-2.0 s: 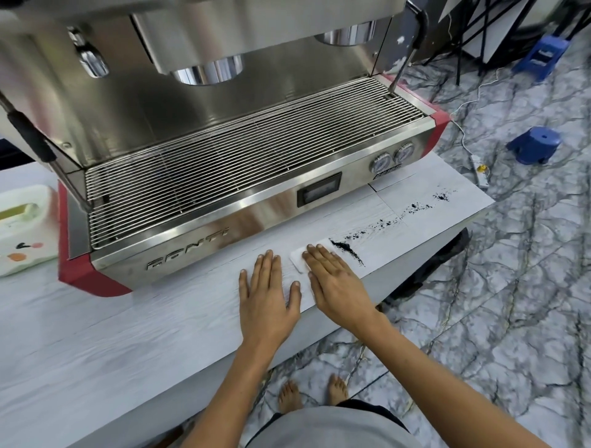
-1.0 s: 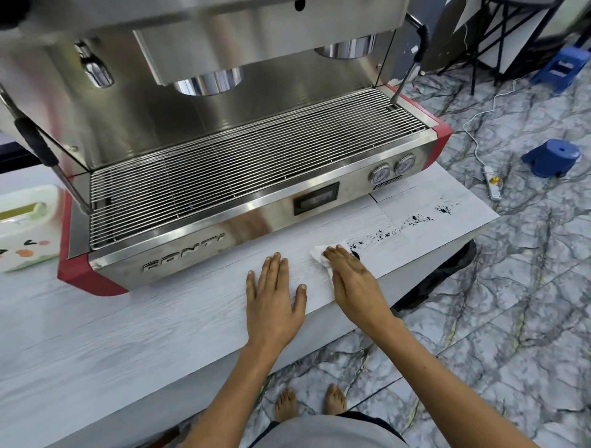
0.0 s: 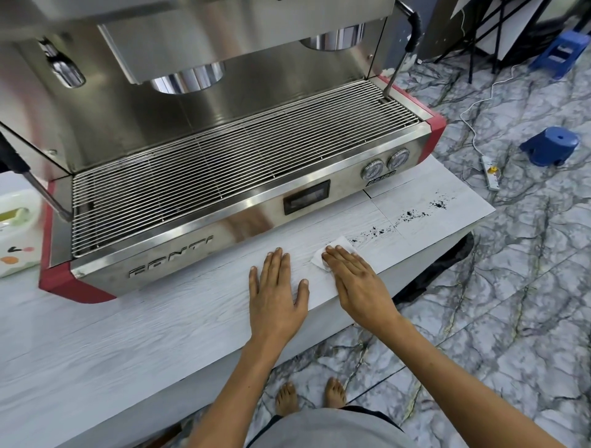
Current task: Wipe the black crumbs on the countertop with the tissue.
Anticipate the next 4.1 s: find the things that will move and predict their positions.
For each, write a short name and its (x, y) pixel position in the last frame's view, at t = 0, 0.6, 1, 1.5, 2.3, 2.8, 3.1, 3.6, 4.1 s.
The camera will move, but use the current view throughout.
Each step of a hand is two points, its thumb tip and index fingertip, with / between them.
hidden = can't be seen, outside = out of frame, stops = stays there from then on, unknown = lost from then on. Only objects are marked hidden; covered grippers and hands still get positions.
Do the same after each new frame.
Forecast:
white tissue: (333, 254) (339, 251) (332, 263) (346, 247) (325, 248) (334, 242) (345, 240) (339, 253) (347, 253)
left hand: (303, 279)/(283, 251) (309, 275)/(288, 249) (309, 277)/(288, 250) (308, 277)/(288, 249) (308, 277)/(289, 250) (312, 273)/(294, 246) (312, 272)/(294, 244) (315, 269)/(297, 243) (321, 266)/(300, 242)
right hand: (337, 273)/(327, 253) (350, 264)/(337, 247) (333, 282)/(326, 260) (353, 262)/(342, 247) (326, 266)/(323, 247) (334, 261)/(331, 241) (347, 258)/(342, 239) (346, 271)/(336, 252) (350, 270)/(342, 250)

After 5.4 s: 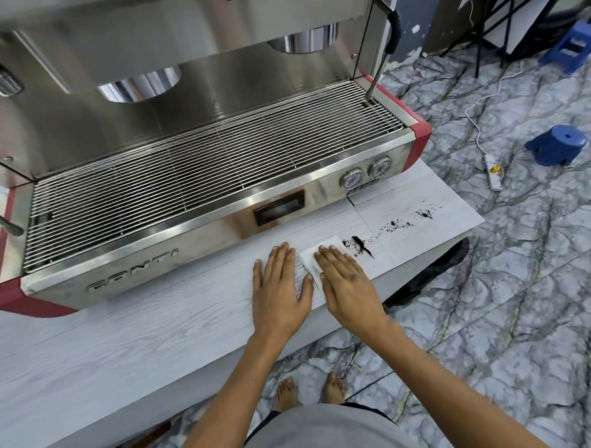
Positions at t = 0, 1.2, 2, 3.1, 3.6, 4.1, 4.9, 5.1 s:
white tissue: (323, 256) (344, 244) (355, 244) (340, 246) (357, 232) (364, 230) stops
black crumbs: (358, 245) (370, 240) (395, 226) (374, 235) (384, 229) (390, 227) (391, 231) (397, 225)
left hand: (308, 275)/(289, 246) (318, 269)/(299, 243) (329, 267)/(308, 241) (329, 270)/(312, 242) (331, 265)/(312, 238) (338, 257)/(317, 232) (338, 256)/(312, 230) (337, 256)/(310, 229)
right hand: (326, 274)/(321, 254) (355, 260)/(344, 243) (360, 263)/(349, 245) (340, 264)/(337, 245) (357, 249)/(352, 232) (367, 246)/(359, 230) (361, 249)/(355, 228) (374, 258)/(360, 229)

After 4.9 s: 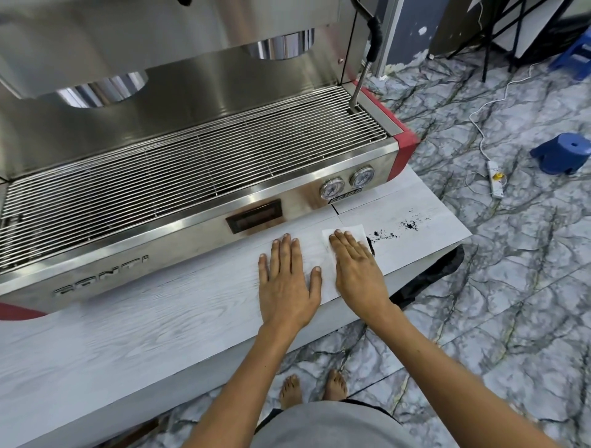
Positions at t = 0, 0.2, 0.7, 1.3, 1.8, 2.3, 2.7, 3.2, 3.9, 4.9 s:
white tissue: (344, 240) (349, 242) (336, 251) (361, 238) (347, 233) (368, 232) (358, 244) (368, 243) (387, 233) (396, 226)
black crumbs: (371, 243) (378, 237) (367, 243) (387, 233) (381, 236) (398, 233) (393, 235) (393, 235) (411, 224) (425, 223)
left hand: (315, 266)/(291, 239) (314, 267)/(289, 238) (315, 267)/(288, 239) (316, 266)/(289, 238) (325, 264)/(301, 237) (339, 260)/(313, 235) (338, 261)/(313, 235) (337, 261)/(313, 235) (338, 262)/(314, 235) (353, 255)/(327, 230)
right hand: (341, 260)/(336, 238) (355, 269)/(342, 239) (332, 270)/(329, 250) (367, 251)/(357, 235) (345, 251)/(339, 234) (374, 253)/(360, 233) (364, 259)/(352, 242) (370, 259)/(358, 243) (393, 246)/(383, 231) (391, 241)/(383, 224)

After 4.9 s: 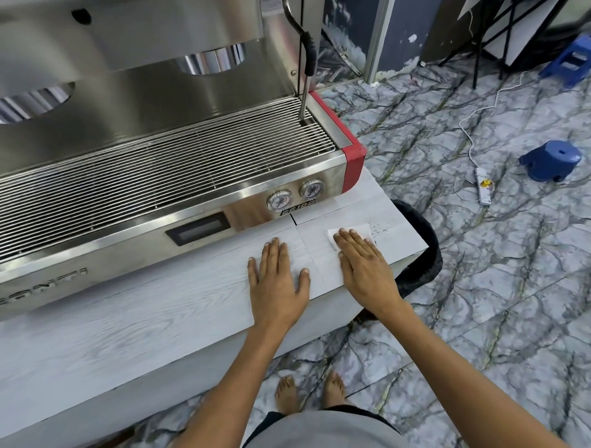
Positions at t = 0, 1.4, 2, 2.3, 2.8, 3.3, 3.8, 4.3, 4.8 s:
white tissue: (350, 238) (343, 238) (351, 243) (359, 237) (344, 243) (361, 231) (367, 232) (360, 225) (382, 226)
black crumbs: (378, 236) (375, 236) (375, 236) (384, 235) (384, 234) (389, 234) (394, 232) (394, 232) (405, 229)
left hand: (304, 268)/(281, 242) (306, 267)/(282, 242) (306, 267)/(282, 241) (307, 267)/(283, 241) (321, 263)/(299, 236) (330, 258)/(306, 234) (334, 257)/(311, 234) stops
right hand: (344, 254)/(339, 236) (346, 248)/(334, 233) (350, 260)/(341, 244) (363, 253)/(352, 238) (347, 256)/(337, 241) (359, 248)/(353, 232) (372, 245)/(361, 228) (357, 243)/(351, 223) (381, 234)/(373, 216)

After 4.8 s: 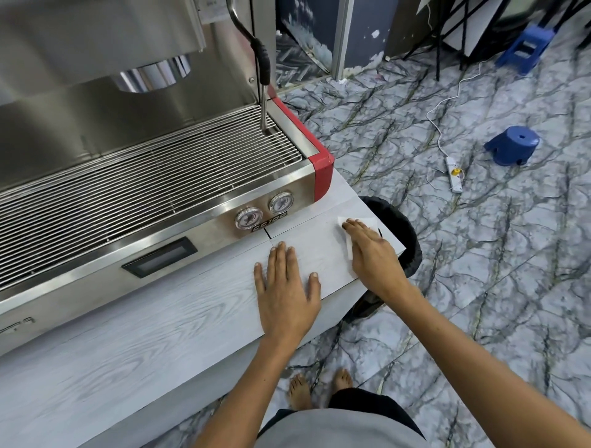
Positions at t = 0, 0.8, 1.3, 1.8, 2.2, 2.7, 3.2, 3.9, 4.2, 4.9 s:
white tissue: (357, 232) (356, 240) (342, 230) (351, 228) (358, 234) (354, 243) (370, 239) (382, 215) (384, 198) (346, 247)
left hand: (312, 274)/(288, 248) (314, 272)/(288, 246) (314, 271)/(287, 246) (314, 271)/(287, 246) (314, 271)/(288, 246) (313, 272)/(288, 247) (318, 264)/(292, 241) stops
right hand: (357, 240)/(348, 223) (357, 258)/(346, 242) (345, 243)/(334, 230) (345, 242)/(342, 225) (360, 248)/(349, 233) (351, 265)/(342, 245) (373, 254)/(359, 239) (392, 213)/(378, 212) (396, 196)/(384, 188) (348, 259)/(341, 239)

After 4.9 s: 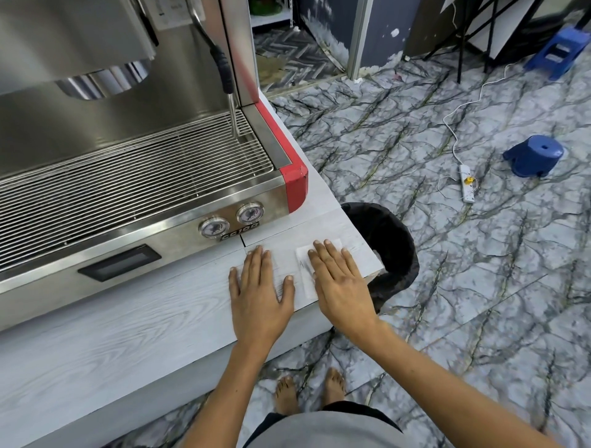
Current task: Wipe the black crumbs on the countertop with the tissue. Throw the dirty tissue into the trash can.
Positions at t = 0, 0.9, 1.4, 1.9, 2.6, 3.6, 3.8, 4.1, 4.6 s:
white tissue: (319, 261) (329, 243) (341, 227) (303, 241) (338, 233) (409, 227) (398, 234) (375, 248) (365, 251)
left hand: (288, 277)/(265, 251) (286, 276)/(264, 251) (286, 277)/(264, 252) (287, 277)/(264, 253) (290, 277)/(268, 250) (416, 222)/(395, 206) (393, 241)/(375, 232) (370, 257)/(357, 250) (364, 261)/(351, 255)
right hand: (320, 274)/(316, 252) (337, 265)/(320, 243) (354, 239)/(335, 217) (297, 257)/(297, 236) (340, 248)/(330, 232) (422, 232)/(413, 222) (406, 242)/(399, 235) (384, 253)/(378, 248) (373, 253)/(370, 254)

